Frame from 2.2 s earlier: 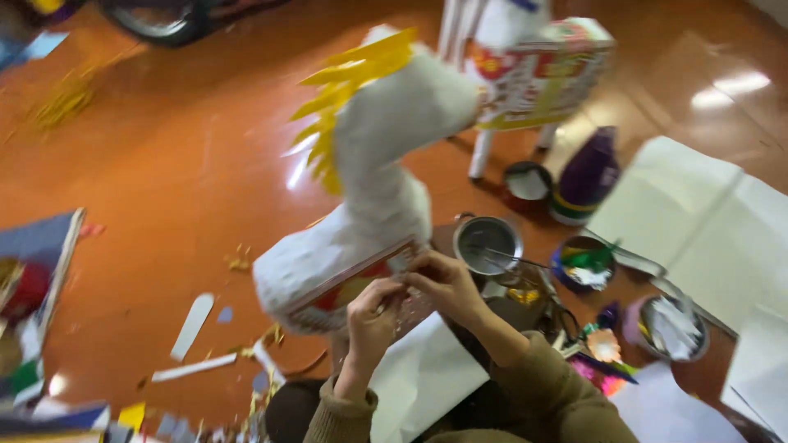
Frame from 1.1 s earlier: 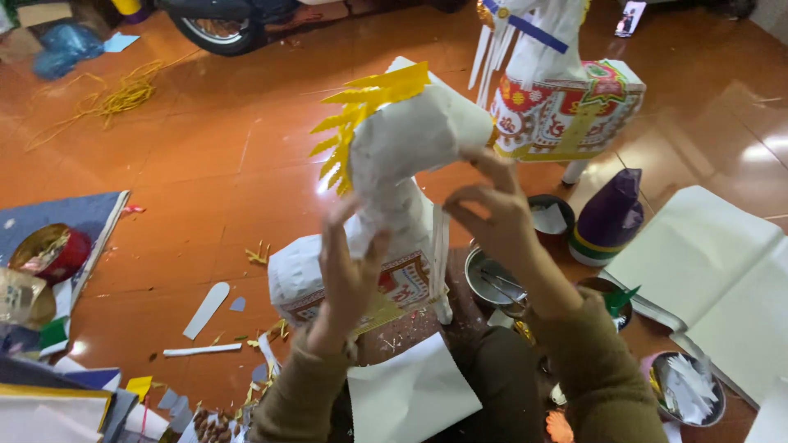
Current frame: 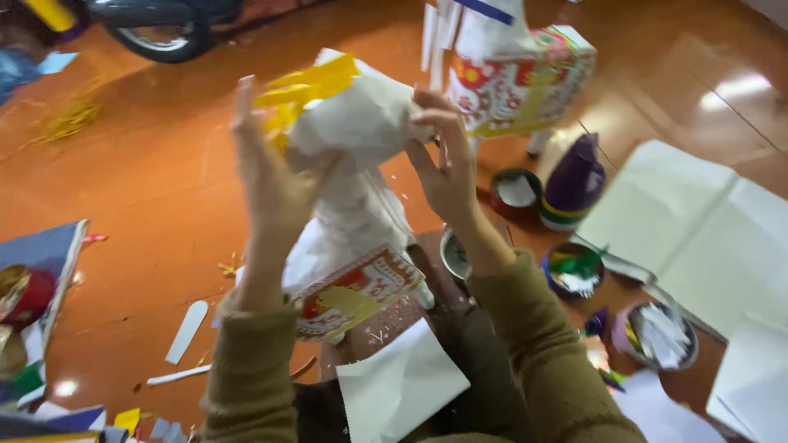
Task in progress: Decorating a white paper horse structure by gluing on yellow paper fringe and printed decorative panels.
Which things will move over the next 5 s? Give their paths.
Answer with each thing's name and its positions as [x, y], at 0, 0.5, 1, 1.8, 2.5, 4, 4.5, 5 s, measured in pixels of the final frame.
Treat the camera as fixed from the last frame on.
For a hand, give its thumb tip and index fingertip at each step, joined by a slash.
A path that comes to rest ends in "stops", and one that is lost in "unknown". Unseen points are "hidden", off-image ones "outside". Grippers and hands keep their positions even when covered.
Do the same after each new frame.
white paper horse with yellow mane: [345, 209] [403, 257] stops
left hand: [347, 149]/[254, 89] [368, 316]/[367, 304] [399, 335]/[400, 322] [380, 348]/[380, 333] [381, 354]/[384, 339] unknown
right hand: [408, 137]/[415, 122] [578, 342]/[576, 354] [638, 360]/[636, 357] [505, 306]/[505, 309] outside outside outside outside

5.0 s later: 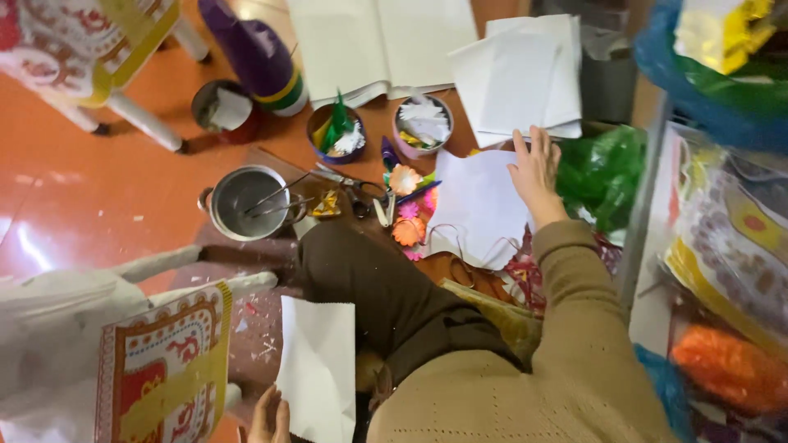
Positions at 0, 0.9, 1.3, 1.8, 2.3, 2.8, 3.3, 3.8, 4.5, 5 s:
pink printed saddle cutout with white back: hidden hidden [560, 216] [560, 216] [560, 216] [560, 216] [560, 216] [544, 219] [519, 189] [322, 314]
bundle of red ribbon strips: [527, 273] [527, 273] [527, 273] [545, 276] [547, 274] [534, 260] [524, 259] [527, 274] stops
left hand: [284, 404]/[275, 388] [296, 377]/[288, 363] [303, 371]/[294, 353] [301, 383]/[295, 364] [302, 385]/[295, 367] [304, 387]/[297, 368] [309, 387]/[302, 369] [311, 385]/[305, 368] [321, 369]/[315, 347] [335, 307]/[335, 302]
right hand: [510, 164]/[517, 131] [556, 165]/[585, 144] [611, 166]/[602, 165] [524, 261]/[522, 253] [536, 236]/[536, 246] [510, 259]/[502, 260] [528, 231]/[528, 232] [518, 247]/[530, 240] [534, 181]/[537, 176] [326, 246]/[325, 246]

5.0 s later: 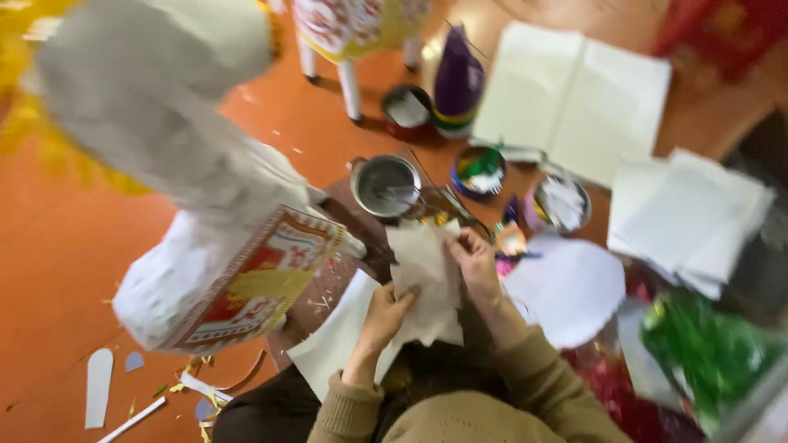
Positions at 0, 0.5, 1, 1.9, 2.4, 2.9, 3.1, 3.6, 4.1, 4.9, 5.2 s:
pink printed saddle cutout with white back: [425, 283] [410, 284] [339, 315] [342, 306] [336, 305] [331, 309] [328, 314] [333, 307] [334, 303] [325, 301] [326, 300]
pair of dark glue sticks: [404, 194] [404, 194] [404, 194] [401, 212] [419, 266] [322, 306] [337, 301] [337, 291] [333, 302] [359, 308] [348, 329]
left hand: [425, 289]/[424, 286] [401, 310]/[402, 310] [344, 339]/[345, 340] [362, 328]/[344, 315] [343, 312]/[337, 325] [342, 320]/[339, 331] [338, 318]/[338, 334] [360, 323]/[346, 320] [359, 321]/[343, 312] [322, 309]/[333, 321] [324, 306]/[329, 318]
right hand: [447, 238]/[446, 238] [433, 239]/[438, 238] [397, 218]/[397, 211] [415, 226]/[414, 221] [432, 288]/[417, 273] [353, 330]/[337, 308] [374, 329]/[358, 306] [370, 318]/[356, 297] [370, 322]/[351, 308] [397, 327]/[385, 316] [391, 351]/[370, 335]

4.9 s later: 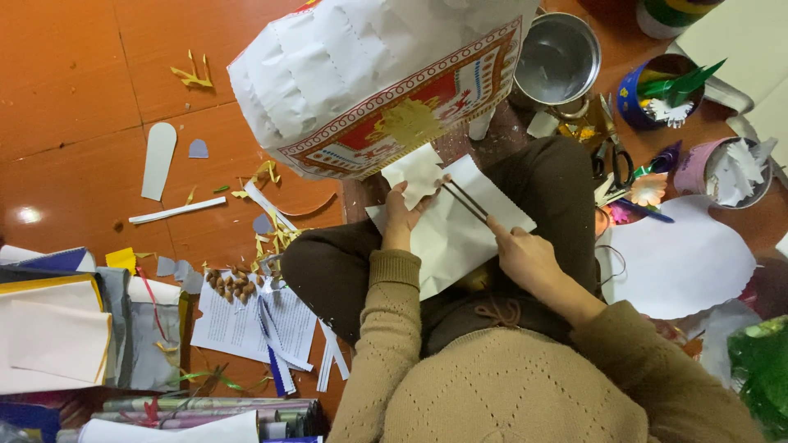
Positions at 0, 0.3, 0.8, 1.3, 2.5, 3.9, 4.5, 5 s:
pink printed saddle cutout with white back: [414, 175] [416, 175] [425, 186] [435, 227] [286, 85] [300, 87] [313, 79] [326, 94]
pair of dark glue sticks: [465, 201] [449, 218] [560, 91] [554, 102] stops
left hand: [403, 181]/[402, 196] [408, 179]/[401, 192] [420, 200]/[422, 204] [365, 252]/[385, 230] [263, 113]/[248, 70] [341, 156]/[276, 69] [321, 72]/[300, 19] outside/[333, 16]
right hand: [501, 237]/[489, 220] [487, 258]/[468, 233] [573, 132]/[575, 111] [449, 216]/[436, 209] [341, 58]/[328, 40] [354, 143]/[310, 54] [405, 173]/[350, 163] [381, 172]/[354, 162]

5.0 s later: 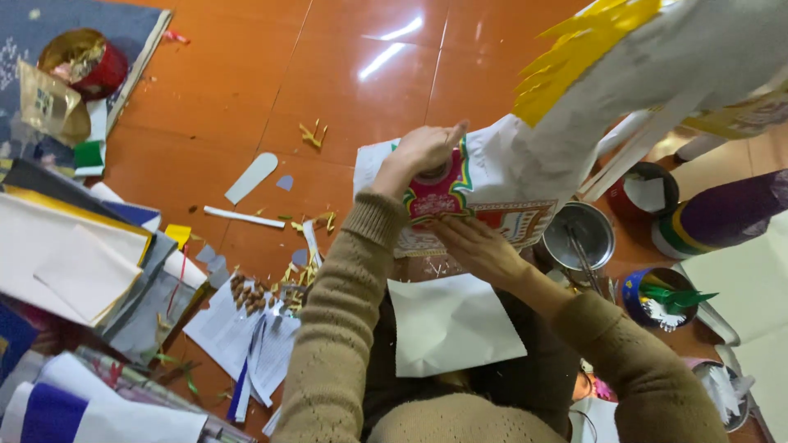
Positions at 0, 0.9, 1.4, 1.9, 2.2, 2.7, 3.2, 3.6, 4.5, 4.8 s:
white paper horse with yellow mane: [523, 160] [523, 160] [523, 160] [486, 176] [507, 164] [476, 151] [529, 103] [526, 71] [538, 73] [538, 73]
pink printed saddle cutout with white back: [437, 178] [582, 55] stops
left hand: [461, 120]/[456, 137] [501, 344]/[506, 323] [541, 365]/[545, 347] [518, 279]/[501, 277] [532, 288]/[516, 289] [437, 209]/[430, 194] [437, 217]/[432, 199] [438, 204]/[428, 183] [453, 270]/[437, 265] [465, 283]/[445, 285]
right hand: [445, 246]/[432, 230] [612, 378]/[621, 371] [627, 307]/[625, 303] [524, 209]/[535, 176] [523, 190]/[515, 194] [525, 202]/[517, 204] [504, 212]/[520, 200] [514, 221]/[524, 204] [562, 298]/[562, 293] [642, 386]/[635, 382]

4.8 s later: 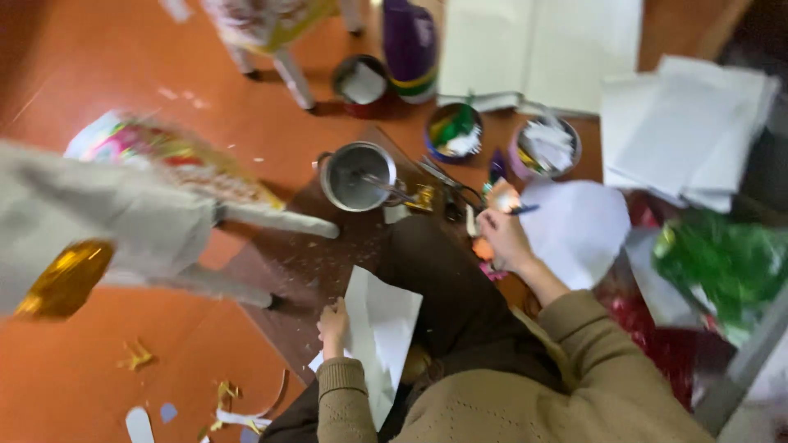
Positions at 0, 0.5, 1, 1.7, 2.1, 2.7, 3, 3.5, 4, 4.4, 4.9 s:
pair of dark glue sticks: [384, 186] [384, 186] [384, 186] [384, 186] [384, 186] [384, 186] [384, 186] [362, 172] [363, 173] [365, 184] [345, 247]
large scalloped white paper panel: [573, 231] [558, 243] [556, 232] [310, 263] [322, 293] [329, 300] [336, 308] [335, 314] [334, 317] [329, 316] [324, 315]
left hand: [341, 297]/[338, 311] [346, 300]/[347, 308] [344, 294]/[348, 303] [333, 299]/[337, 296] [263, 337]/[299, 307] [312, 334]/[299, 335] [304, 342]/[293, 341] [302, 348]/[290, 348] [299, 351]/[290, 349] [304, 353]/[294, 345] [307, 356]/[278, 351]
right hand: [480, 219]/[476, 222] [600, 223]/[634, 210] [594, 201]/[596, 204] [354, 248]/[358, 254] [363, 255]/[366, 261] [362, 276]/[360, 272] [358, 230]/[347, 211] [383, 185]/[376, 180] [386, 190]/[380, 185] [383, 200]/[378, 200] [369, 231]/[362, 232]

